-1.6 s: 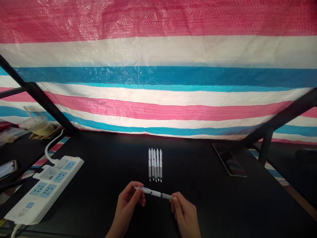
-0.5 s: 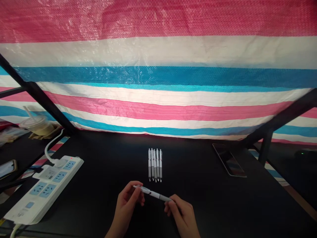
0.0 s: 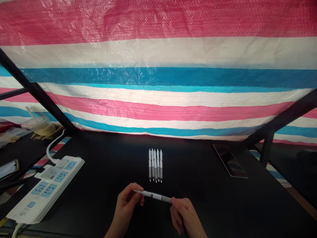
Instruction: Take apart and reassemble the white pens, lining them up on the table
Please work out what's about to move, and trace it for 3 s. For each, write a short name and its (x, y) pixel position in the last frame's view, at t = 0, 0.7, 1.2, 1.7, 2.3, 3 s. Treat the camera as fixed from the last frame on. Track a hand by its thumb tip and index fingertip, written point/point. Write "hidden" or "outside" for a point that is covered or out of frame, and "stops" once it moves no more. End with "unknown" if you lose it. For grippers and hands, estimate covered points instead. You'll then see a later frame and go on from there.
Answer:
white pen with gray grip: (156, 196) (152, 181) (148, 179) (146, 178) (147, 178) (147, 170)
left hand: (141, 190)/(143, 191) (142, 174)/(144, 172) (146, 164)/(143, 158) (144, 163)/(141, 157) (144, 163)/(141, 157) (145, 156)/(142, 150)
right hand: (171, 194)/(181, 224) (171, 183)/(167, 211) (170, 184)/(166, 207) (168, 186)/(165, 206) (159, 194)/(164, 211) (161, 195)/(166, 211)

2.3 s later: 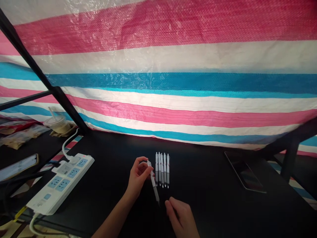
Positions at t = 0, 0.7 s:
white pen with gray grip: (154, 182) (154, 174)
left hand: (151, 167)/(148, 160) (153, 159)/(149, 153)

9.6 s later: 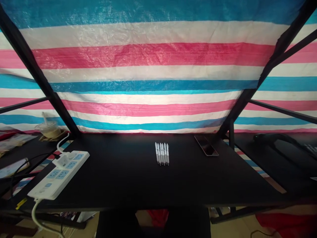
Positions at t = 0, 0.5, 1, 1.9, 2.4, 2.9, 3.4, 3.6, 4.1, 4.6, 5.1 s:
white pen with gray grip: (157, 154) (157, 154) (157, 154) (150, 161) (152, 165) (152, 166) (152, 166) (152, 166) (152, 166) (149, 163) (148, 162)

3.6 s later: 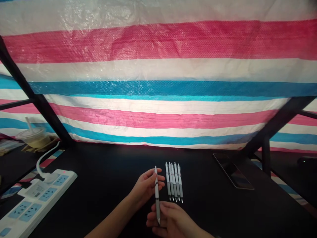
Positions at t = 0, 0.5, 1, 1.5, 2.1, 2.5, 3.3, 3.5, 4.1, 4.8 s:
white pen with gray grip: (157, 194) (156, 195) (153, 190) (152, 187) (158, 195) (158, 194) (158, 194) (158, 193) (158, 193) (159, 198)
left hand: (158, 172)/(161, 170) (158, 171)/(160, 170) (151, 165)/(152, 163) (149, 163)/(151, 162) (159, 177)/(161, 175) (158, 174)/(161, 172) (158, 174)/(161, 170) (158, 174)/(160, 169) (158, 174)/(155, 166) (161, 177)/(158, 170)
right hand: (159, 206)/(155, 209) (157, 209)/(155, 214) (155, 222)/(160, 219) (154, 228)/(160, 220) (158, 209)/(162, 215) (157, 209)/(156, 212) (158, 205)/(154, 210) (157, 208)/(157, 213) (158, 206)/(156, 213) (167, 189)/(148, 204)

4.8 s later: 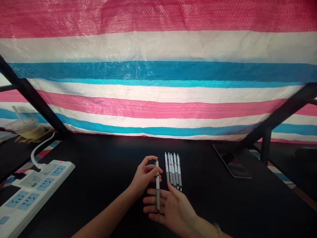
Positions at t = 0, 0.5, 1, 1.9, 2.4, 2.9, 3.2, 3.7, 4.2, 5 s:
white pen with gray grip: (158, 187) (157, 183) (157, 181) (163, 172) stops
white pen with gray grip: (167, 171) (167, 171) (167, 171) (167, 171) (167, 171) (168, 170) (177, 170) (157, 188) (157, 192) (156, 189)
left hand: (160, 167)/(158, 161) (158, 164)/(155, 160) (156, 162)/(152, 158) (162, 166)/(162, 163) (154, 178)/(158, 177) (154, 181)/(159, 179) (154, 180)/(157, 178) (156, 174)/(158, 174) (157, 177)/(158, 178) (156, 176)/(156, 176)
right hand: (166, 179)/(147, 193) (163, 196)/(147, 196) (168, 216)/(149, 198) (165, 227)/(159, 226) (170, 192)/(163, 181) (169, 186)/(166, 188) (182, 178)/(178, 175) (167, 223)/(160, 223) (159, 210)/(158, 227) (161, 209)/(158, 210)

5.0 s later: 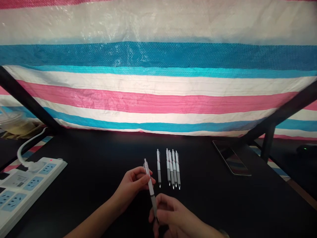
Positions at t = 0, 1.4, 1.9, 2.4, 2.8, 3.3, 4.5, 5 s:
white pen with gray grip: (151, 189) (150, 186) (145, 180) (146, 180) (152, 188) (151, 186) (151, 186) (151, 183)
left hand: (151, 175)/(152, 175) (149, 171)/(149, 172) (140, 160)/(140, 163) (142, 162)/(142, 166) (153, 178)/(151, 178) (151, 174)/(150, 174) (151, 174)/(152, 173) (148, 171)/(149, 170)
right hand: (156, 211)/(153, 211) (154, 221)/(159, 214) (152, 229)/(162, 219) unknown

